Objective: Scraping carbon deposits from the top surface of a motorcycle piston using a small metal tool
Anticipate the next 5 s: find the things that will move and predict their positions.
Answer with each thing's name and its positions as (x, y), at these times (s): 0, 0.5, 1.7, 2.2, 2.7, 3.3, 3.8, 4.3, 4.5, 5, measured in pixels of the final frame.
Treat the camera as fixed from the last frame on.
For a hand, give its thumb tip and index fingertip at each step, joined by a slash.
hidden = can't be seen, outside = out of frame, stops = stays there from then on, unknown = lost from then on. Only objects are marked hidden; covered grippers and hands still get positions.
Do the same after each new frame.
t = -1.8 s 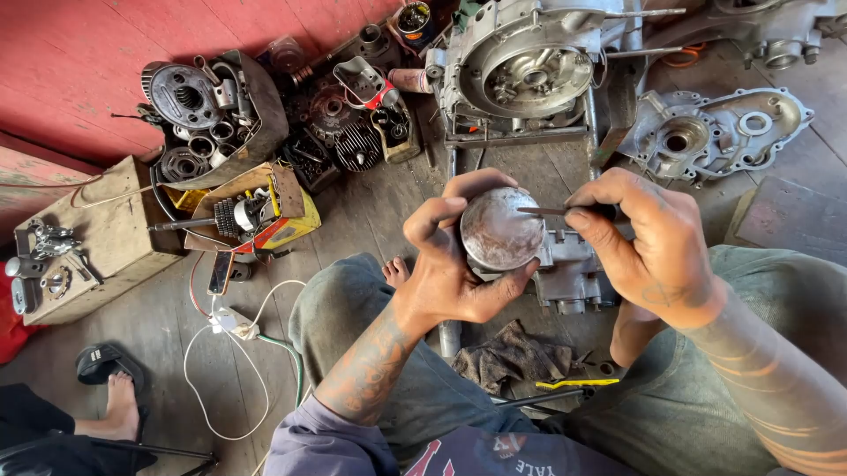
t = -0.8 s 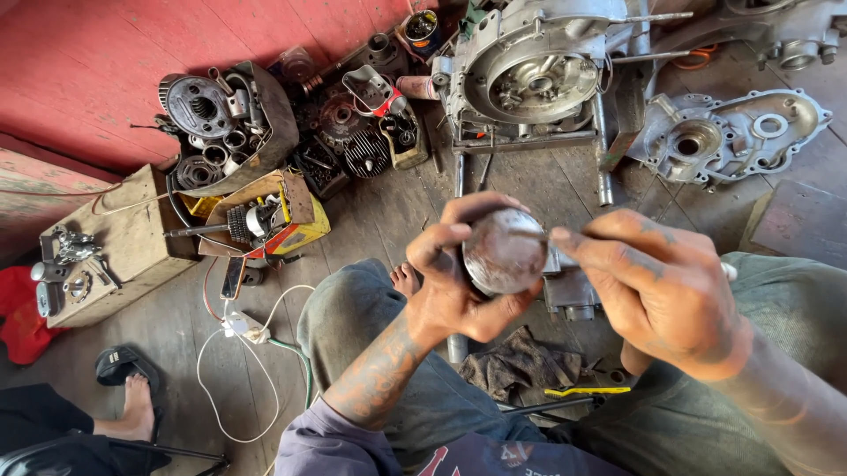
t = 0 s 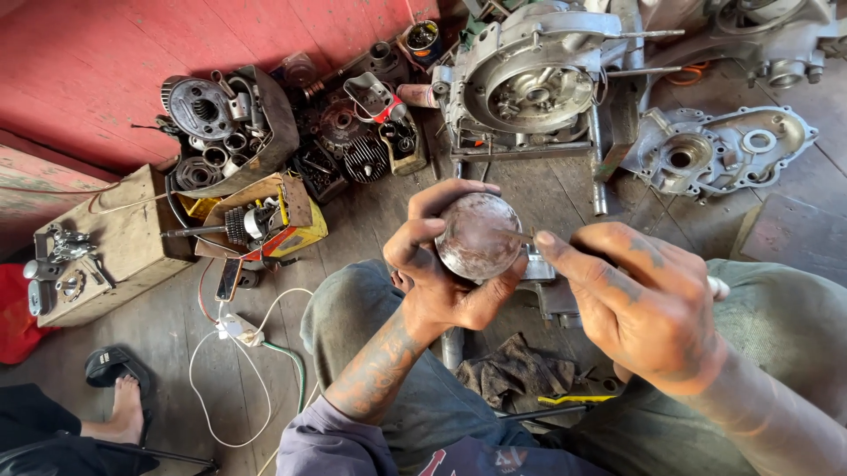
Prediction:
round metal motorcycle piston: (479, 237) (476, 247) (494, 244) (499, 239) (504, 249) (500, 255) (489, 252) stops
thin metal scraper with white handle: (524, 237) (548, 216) (530, 243) (537, 234) (545, 235) (537, 248) (533, 247) (539, 258) stops
left hand: (516, 263)/(443, 230) (519, 262)/(435, 255) (534, 275)/(458, 231) (527, 278)/(465, 213) (527, 296)/(472, 213) (519, 302)/(469, 216) (514, 297)/(458, 222) (513, 302)/(453, 231) stops
right hand: (575, 251)/(541, 241) (585, 234)/(567, 216) (586, 258)/(553, 248) (596, 221)/(558, 224) (583, 226)/(567, 222) (575, 234)/(552, 229) (568, 239)/(553, 236) (557, 261)/(554, 273) (558, 252)/(559, 264) (562, 259)/(553, 262)

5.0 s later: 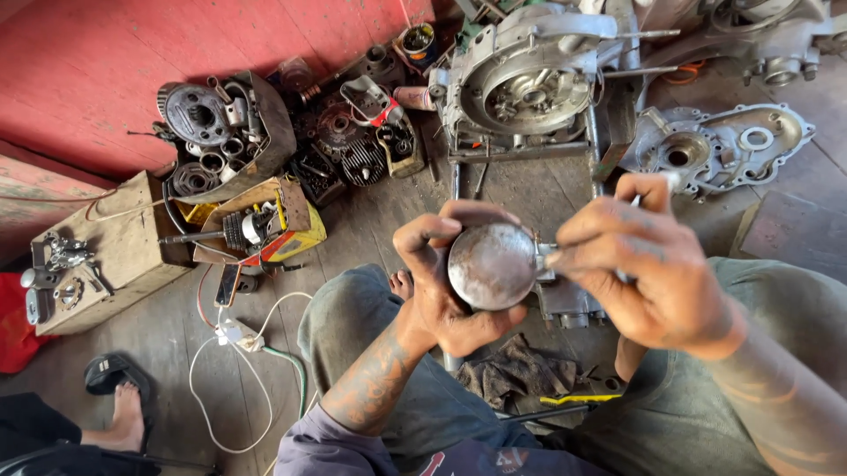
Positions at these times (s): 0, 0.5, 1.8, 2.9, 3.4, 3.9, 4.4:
round metal motorcycle piston: (492, 266) (499, 257) (502, 266) (498, 261) (494, 259) (483, 249) (479, 253)
thin metal scraper with white handle: (540, 264) (545, 244) (546, 262) (541, 255) (540, 261) (524, 263) (561, 216)
left hand: (519, 311)/(455, 239) (519, 296)/(464, 224) (471, 251)/(486, 213) (469, 248)/(480, 214) (462, 246)/(475, 213) (448, 242)/(461, 210) (448, 258)/(450, 222)
right hand: (564, 265)/(555, 268) (571, 235)/(565, 252) (570, 251)/(564, 258) (579, 238)/(565, 245) (569, 247)/(564, 268) (547, 261)/(540, 263) (582, 209)/(574, 223)

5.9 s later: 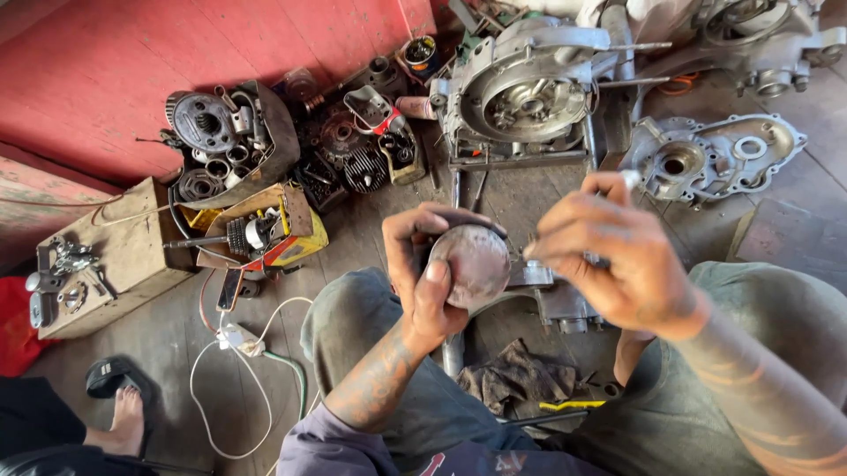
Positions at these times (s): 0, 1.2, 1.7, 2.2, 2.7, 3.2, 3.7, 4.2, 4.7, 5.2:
round metal motorcycle piston: (472, 266) (477, 280) (466, 271) (453, 252) (472, 271) (471, 286) (476, 294) (472, 280) (465, 257) (471, 236)
thin metal scraper with white handle: (520, 260) (523, 270) (521, 251) (496, 275) (509, 258) (512, 285) (515, 274) (513, 268) (515, 260) (532, 207)
left hand: (439, 263)/(441, 231) (446, 270)/(446, 237) (435, 260)/(437, 229) (418, 241)/(424, 212) (443, 259)/(447, 228) (439, 267)/(449, 240) (445, 275)/(459, 245) (444, 263)/(454, 235) (435, 248)/(441, 219) (434, 226)/(465, 195)
right hand: (538, 259)/(531, 263) (543, 267)/(537, 267) (542, 243)/(536, 247) (523, 265)/(517, 265) (541, 246)/(532, 250) (541, 273)/(530, 275) (547, 259)/(542, 264) (540, 256)/(537, 263) (547, 247)/(543, 252) (538, 204)/(534, 201)

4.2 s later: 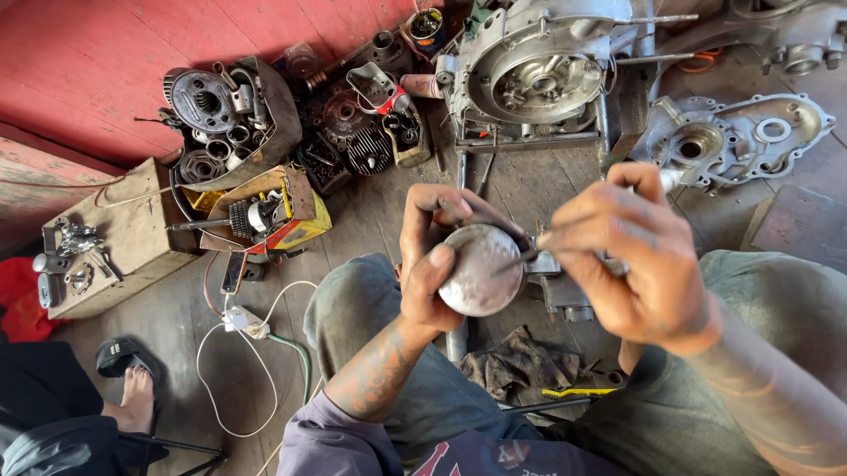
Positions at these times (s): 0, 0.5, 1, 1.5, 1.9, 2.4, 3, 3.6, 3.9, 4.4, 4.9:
round metal motorcycle piston: (479, 270) (472, 246) (479, 220) (501, 230) (519, 224) (502, 209) (495, 208) (496, 221) (498, 230) (500, 234) (504, 242)
thin metal scraper with white handle: (524, 257) (527, 248) (544, 187) (580, 189) (557, 211) (557, 214) (525, 207) (542, 219) (557, 212) (552, 231) (558, 240)
left hand: (450, 252)/(461, 220) (440, 236)/(447, 202) (439, 209)/(472, 175) (473, 211)/(499, 182) (495, 197)/(520, 183) (475, 177)/(502, 168) (468, 176)/(489, 171) (458, 190)/(502, 181) (459, 194)/(508, 191) (464, 189)/(518, 194) (470, 192)/(528, 205)
right hand: (554, 244)/(550, 251) (562, 234)/(557, 239) (551, 184)/(547, 181) (598, 179)/(592, 182) (580, 195)/(579, 203) (577, 200)/(576, 215) (559, 208)/(547, 199) (565, 214)/(553, 212) (581, 202)/(568, 202) (576, 213)/(565, 220) (578, 220)/(571, 228)

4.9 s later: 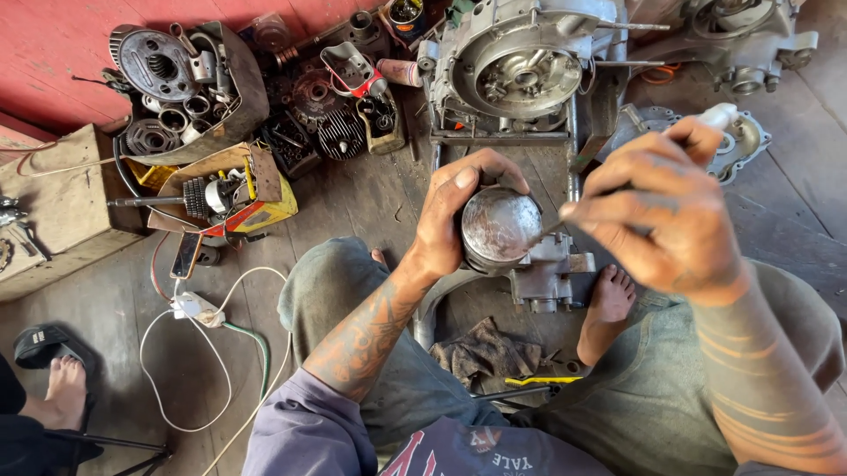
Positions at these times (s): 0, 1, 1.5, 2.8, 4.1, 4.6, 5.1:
round metal motorcycle piston: (500, 227) (502, 235) (501, 238) (502, 239) (488, 235) (482, 262) (493, 237)
thin metal scraper with white handle: (551, 229) (558, 234) (557, 240) (556, 242) (614, 188) (705, 143) (542, 242)
left hand: (473, 173)/(523, 193) (478, 177)/(529, 199) (477, 178)/(530, 203) (476, 179)/(529, 204) (454, 181)/(516, 198) (447, 208)/(520, 233) (464, 180)/(523, 203)
right hand: (572, 210)/(565, 217) (585, 206)/(569, 216) (584, 211)/(568, 221) (585, 213)/(568, 225) (641, 173)/(636, 184) (703, 156)/(698, 146) (578, 220)/(553, 224)

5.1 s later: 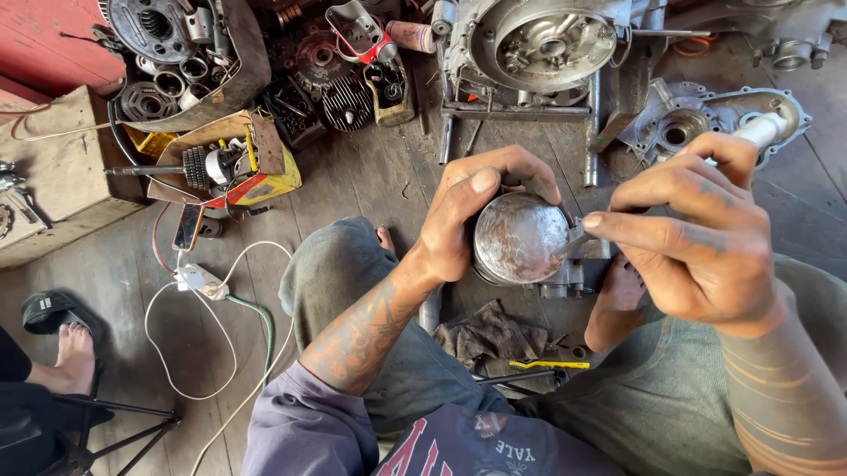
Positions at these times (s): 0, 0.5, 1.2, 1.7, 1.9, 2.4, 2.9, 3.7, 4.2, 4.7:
round metal motorcycle piston: (520, 239) (542, 239) (538, 241) (542, 242) (544, 244) (541, 242) stops
thin metal scraper with white handle: (573, 245) (589, 245) (588, 251) (589, 256) (593, 258) (593, 252) (592, 255) (585, 251) (589, 250) (580, 250)
left hand: (492, 175)/(554, 199) (525, 180)/(570, 202) (524, 183)/(566, 204) (530, 184)/(570, 205) (531, 184)/(573, 209) (523, 185)/(568, 205) (525, 183)/(566, 205) (519, 182)/(565, 201) stops
right hand: (618, 222)/(587, 224) (599, 223)/(614, 220) (602, 234)/(615, 228) (600, 237)/(619, 231) (604, 241)/(621, 229) (611, 236)/(625, 221) (606, 238)/(626, 224) (592, 253)/(607, 240) (604, 235)/(616, 222) (588, 253)/(604, 238)

